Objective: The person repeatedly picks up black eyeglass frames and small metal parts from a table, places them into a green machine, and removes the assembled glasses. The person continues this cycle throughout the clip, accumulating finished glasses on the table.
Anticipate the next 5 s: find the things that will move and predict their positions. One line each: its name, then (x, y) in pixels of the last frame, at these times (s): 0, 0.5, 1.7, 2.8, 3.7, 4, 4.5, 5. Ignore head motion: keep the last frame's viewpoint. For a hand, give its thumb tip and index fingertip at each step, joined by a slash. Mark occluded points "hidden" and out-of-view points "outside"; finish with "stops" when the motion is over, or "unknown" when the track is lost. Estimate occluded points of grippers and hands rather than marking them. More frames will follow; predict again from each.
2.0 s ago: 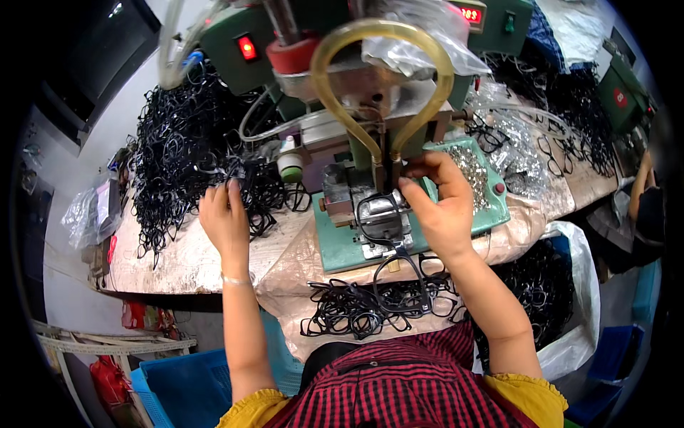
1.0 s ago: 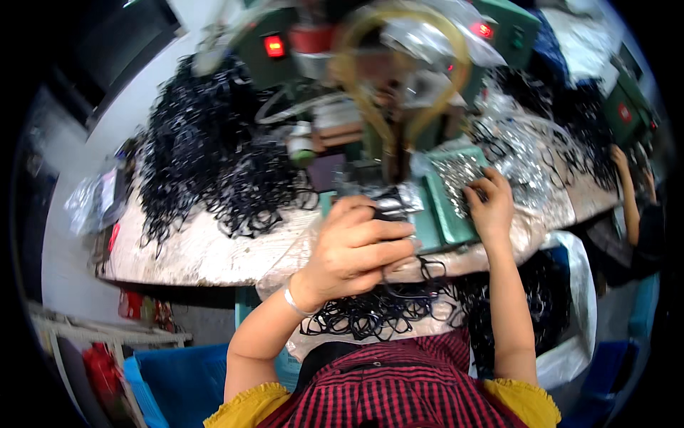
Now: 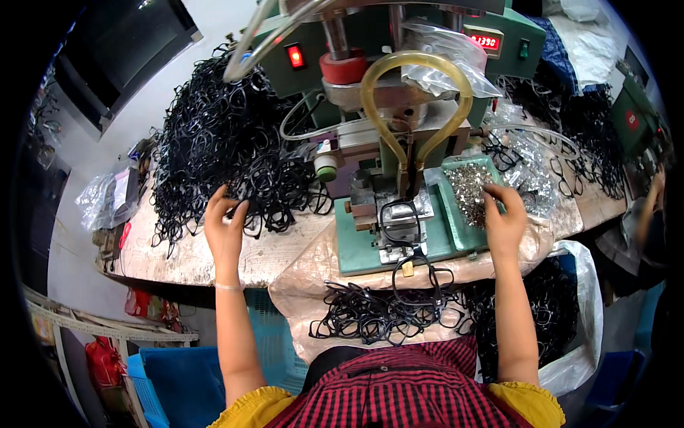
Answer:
black eyeglass frame: hidden (265, 220) (422, 245) (415, 259) hidden hidden hidden hidden
black eyeglass frame: hidden hidden hidden (280, 230) (286, 163) (410, 262) (414, 253) (414, 253)
left hand: (242, 204)/(237, 207) (259, 200)/(262, 217) (441, 264)/(436, 267) (298, 215)/(290, 213) (289, 171)/(292, 156) (398, 270)/(405, 266) (396, 263)/(405, 252) (335, 194)/(325, 182)
right hand: (490, 197)/(491, 189) (433, 192)/(437, 175) (479, 189)/(486, 184) (503, 232)/(504, 226) (408, 199)/(425, 158) (483, 211)/(486, 204) (474, 199)/(478, 194) (476, 192)/(475, 186)

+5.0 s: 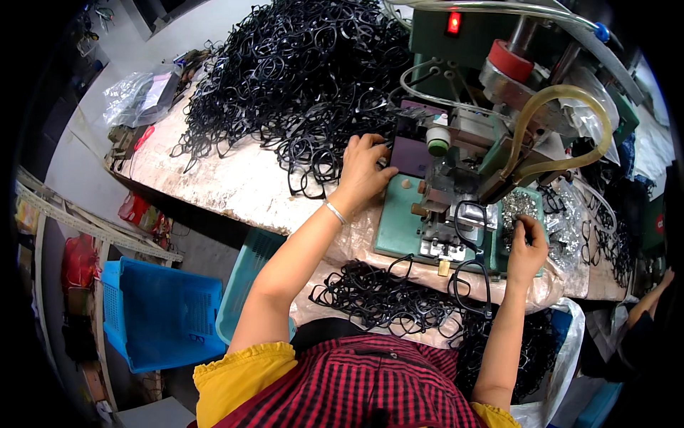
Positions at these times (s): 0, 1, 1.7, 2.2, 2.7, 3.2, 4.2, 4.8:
black eyeglass frame: hidden (315, 186) (478, 256) (475, 260) (475, 260) (475, 260) hidden hidden
black eyeglass frame: hidden hidden hidden hidden hidden (301, 165) (484, 288) (488, 251)
left hand: (392, 170)/(386, 155) (294, 150)/(296, 155) (468, 279)/(449, 268) (396, 178)/(374, 141) (332, 153)/(312, 132) (305, 166)/(290, 181) (433, 311)/(450, 303) (465, 310)/(472, 302)
right hand: (520, 224)/(521, 217) (491, 206)/(510, 188) (512, 232)/(518, 228) (529, 229)/(529, 221) (535, 250)/(537, 243) (498, 205)/(505, 191) (520, 236)/(524, 234) (530, 221)/(533, 216)

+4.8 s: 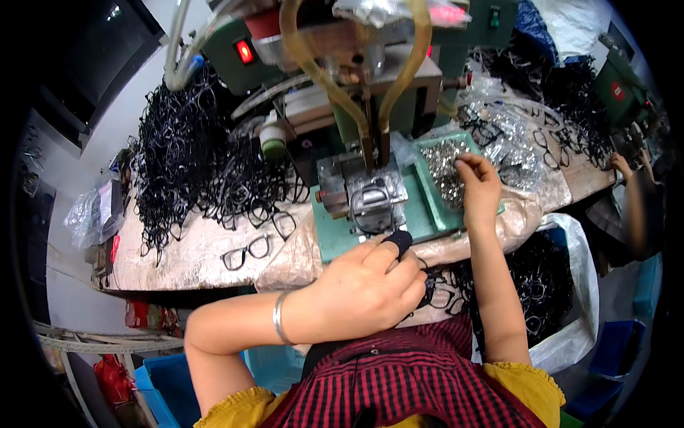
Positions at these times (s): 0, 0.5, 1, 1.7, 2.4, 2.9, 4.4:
black eyeglass frame: (385, 230) (385, 229) (377, 243) (377, 243) hidden hidden hidden
black eyeglass frame: (246, 253) (246, 253) (246, 253) (228, 209) (261, 240) (389, 240) (389, 244)
left hand: (407, 289)/(404, 281) (419, 276)/(404, 275) (206, 246)/(199, 235) (229, 197)/(226, 201) (319, 211)/(308, 197) (388, 253)/(391, 242) (236, 216)/(236, 211)
right hand: (463, 164)/(464, 156) (434, 151)/(435, 145) (466, 162)/(466, 157) (428, 192)/(426, 180) (400, 191)/(405, 153) (437, 179)/(437, 172) (396, 176)/(409, 146)

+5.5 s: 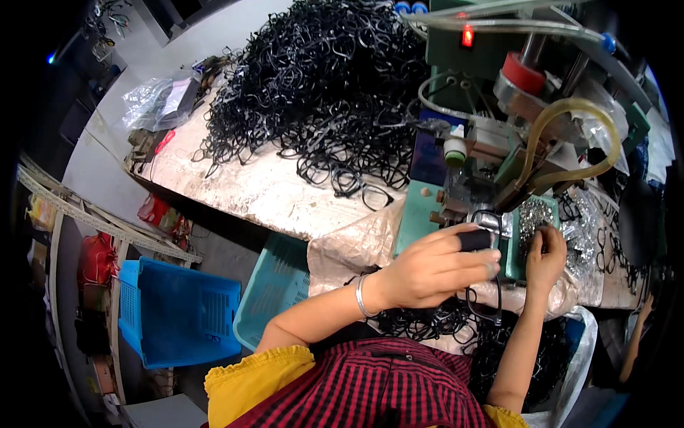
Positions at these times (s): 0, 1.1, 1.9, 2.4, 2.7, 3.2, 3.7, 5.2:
black eyeglass frame: hidden (358, 182) (431, 229) (484, 283) (487, 267) (487, 267) (487, 267) hidden
black eyeglass frame: hidden hidden hidden hidden hidden hidden (335, 189) (486, 265)
left hand: (458, 269)/(478, 262) (347, 185)/(353, 175) (449, 185)/(460, 195) (496, 248)/(498, 269) (450, 226)/(451, 238) (416, 167)/(411, 159) (318, 183)/(315, 175) (462, 248)/(465, 263)
right hand: (542, 237)/(544, 232) (534, 261)/(537, 254) (503, 229)/(523, 193) (540, 231)/(543, 227) (553, 242)/(554, 237) (544, 235)/(547, 229) (537, 277)/(540, 270) (547, 238)/(550, 238)

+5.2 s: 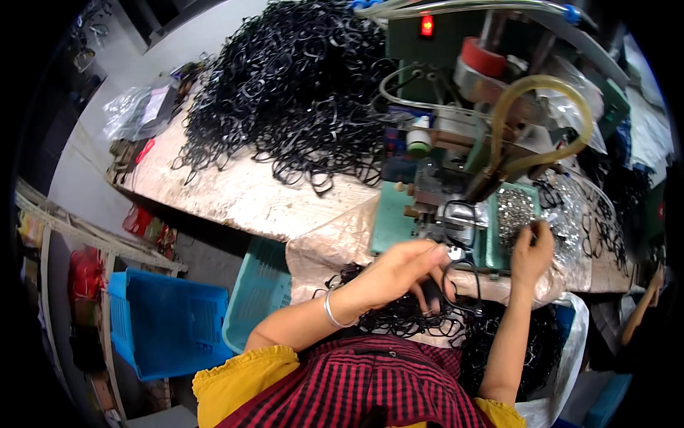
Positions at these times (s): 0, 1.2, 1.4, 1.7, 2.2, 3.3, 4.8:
black eyeglass frame: hidden hidden (304, 127) (282, 114) (439, 254) (449, 257) hidden
black eyeglass frame: hidden hidden hidden hidden hidden (302, 170) (447, 254)
left hand: (438, 241)/(443, 255) (313, 126)/(330, 114) (310, 133)/(318, 118) (279, 101)/(290, 99) (451, 268)/(472, 261) (317, 169)/(305, 160) (445, 269)/(460, 258)
right hand: (528, 227)/(532, 227) (490, 200)/(503, 182) (479, 200)/(499, 179) (476, 206)/(499, 174) (511, 222)/(517, 218) (522, 239)/(526, 232) (501, 221)/(505, 218)

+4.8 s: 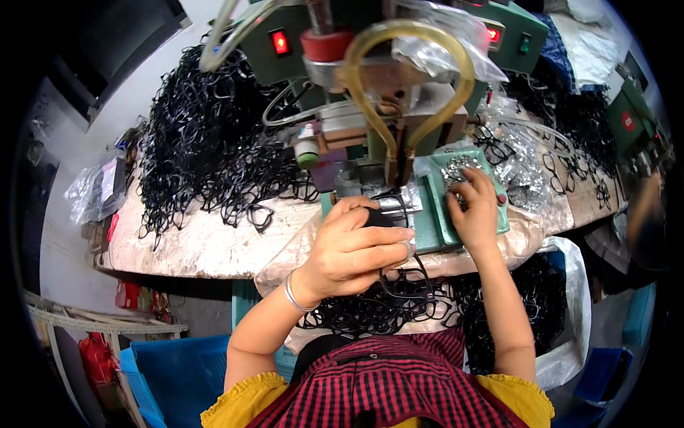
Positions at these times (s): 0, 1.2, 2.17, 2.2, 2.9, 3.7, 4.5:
black eyeglass frame: hidden (246, 212) (399, 247) (400, 245) (404, 251) (404, 251) hidden
black eyeglass frame: hidden hidden hidden hidden hidden (247, 204) (289, 222)
left hand: (394, 264)/(403, 250) (244, 197)/(239, 198) (405, 227)/(415, 253) (413, 225)/(422, 250) (190, 245)/(189, 242) (258, 195)/(243, 199) (349, 231)/(336, 204)
right hand: (453, 195)/(457, 191) (479, 227)/(477, 215) (445, 194)/(448, 169) (453, 190)/(456, 171) (500, 197)/(499, 188) (479, 223)/(479, 215) (411, 204)/(420, 164)

